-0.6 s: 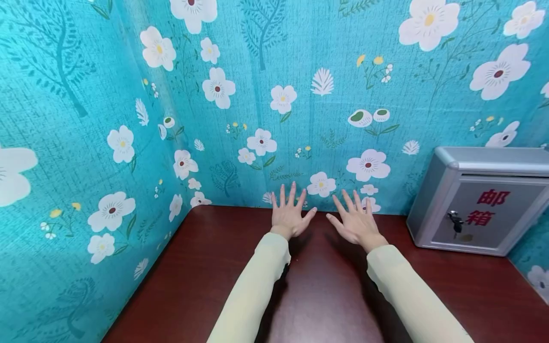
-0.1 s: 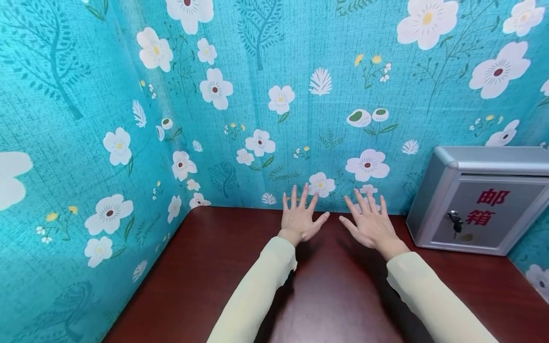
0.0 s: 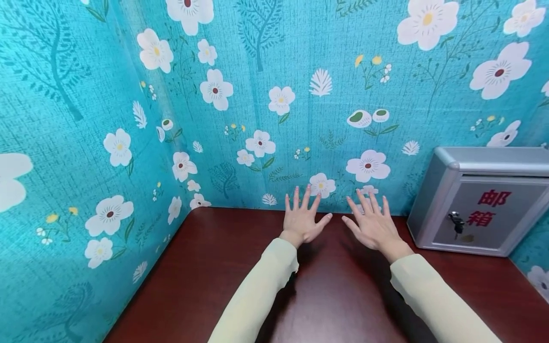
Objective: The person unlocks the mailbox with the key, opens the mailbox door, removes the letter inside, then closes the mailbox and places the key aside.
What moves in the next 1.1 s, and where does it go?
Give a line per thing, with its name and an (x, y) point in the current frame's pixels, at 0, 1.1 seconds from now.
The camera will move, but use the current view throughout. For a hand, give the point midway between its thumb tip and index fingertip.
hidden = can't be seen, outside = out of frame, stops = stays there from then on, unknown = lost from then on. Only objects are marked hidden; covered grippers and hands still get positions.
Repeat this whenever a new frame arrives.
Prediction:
left hand: (331, 204) (370, 204)
right hand: (351, 209) (391, 212)

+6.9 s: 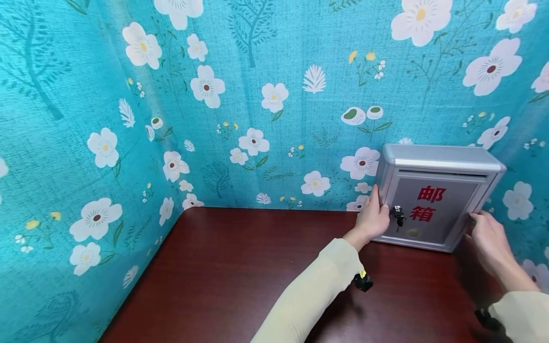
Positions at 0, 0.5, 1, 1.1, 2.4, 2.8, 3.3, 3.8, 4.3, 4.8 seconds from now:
silver metal mailbox: (433, 198) (425, 197) (412, 199) (407, 199) (370, 198) (354, 197) (341, 195) (333, 194) stops
left hand: (388, 193) (382, 194) (368, 196) (363, 196) (330, 197) (317, 196) (306, 196) (300, 195) stops

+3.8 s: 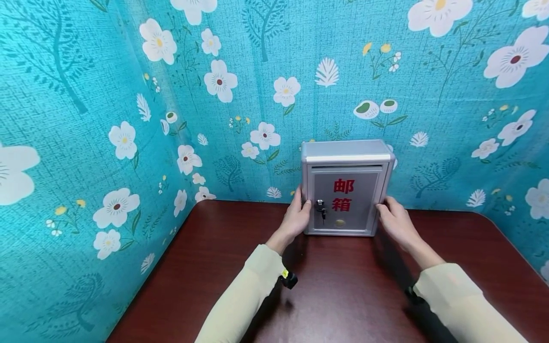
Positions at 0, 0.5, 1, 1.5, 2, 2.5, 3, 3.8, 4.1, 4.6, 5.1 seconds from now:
right hand: (383, 198) (381, 198) (380, 199) (382, 218) (333, 213) (325, 214) (322, 210) (322, 215) (322, 215) stops

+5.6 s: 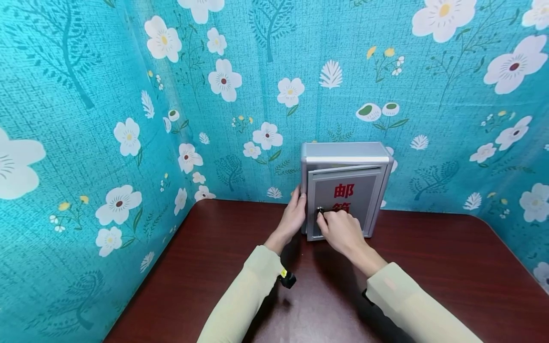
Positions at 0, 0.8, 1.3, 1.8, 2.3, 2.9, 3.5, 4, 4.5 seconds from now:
bunch of black-headed keys: (321, 212) (328, 220) (335, 230) (347, 245) (357, 250) (369, 255) (380, 258) (393, 260) (408, 259)
right hand: (328, 223) (335, 235) (343, 242) (352, 250) (363, 252) (370, 253) (382, 255) (394, 253) (405, 250)

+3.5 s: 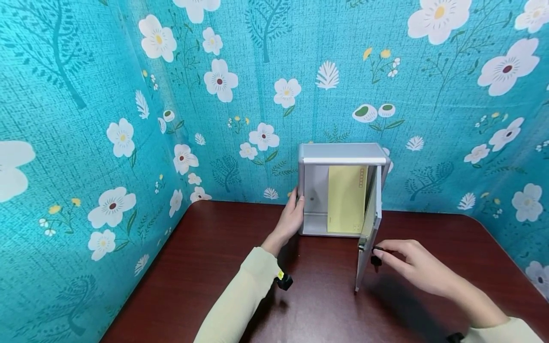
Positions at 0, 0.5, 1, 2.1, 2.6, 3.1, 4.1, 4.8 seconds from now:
bunch of black-headed keys: (377, 259) (389, 261) (405, 260) hidden hidden hidden hidden hidden
left hand: (305, 189) (304, 190) (305, 189) (305, 191) (305, 197) (323, 202) (335, 199) (338, 202)
right hand: (379, 256) (391, 254) (402, 251) (414, 246) (415, 245) (414, 246) (412, 248) (410, 247)

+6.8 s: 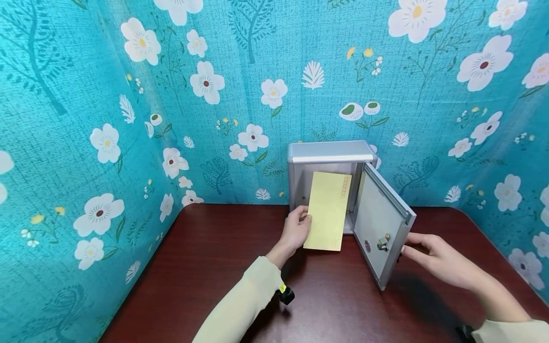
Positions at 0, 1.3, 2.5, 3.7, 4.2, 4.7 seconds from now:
bunch of black-headed keys: hidden hidden hidden hidden (389, 257) (376, 255)
yellow envelope: (328, 211) (325, 222) (323, 251) (326, 257) stops
left hand: (318, 213) (312, 225) (323, 256) (323, 270) (323, 271) (322, 252)
right hand: (398, 242) (397, 242) (397, 243) (395, 244) (388, 248) (377, 250)

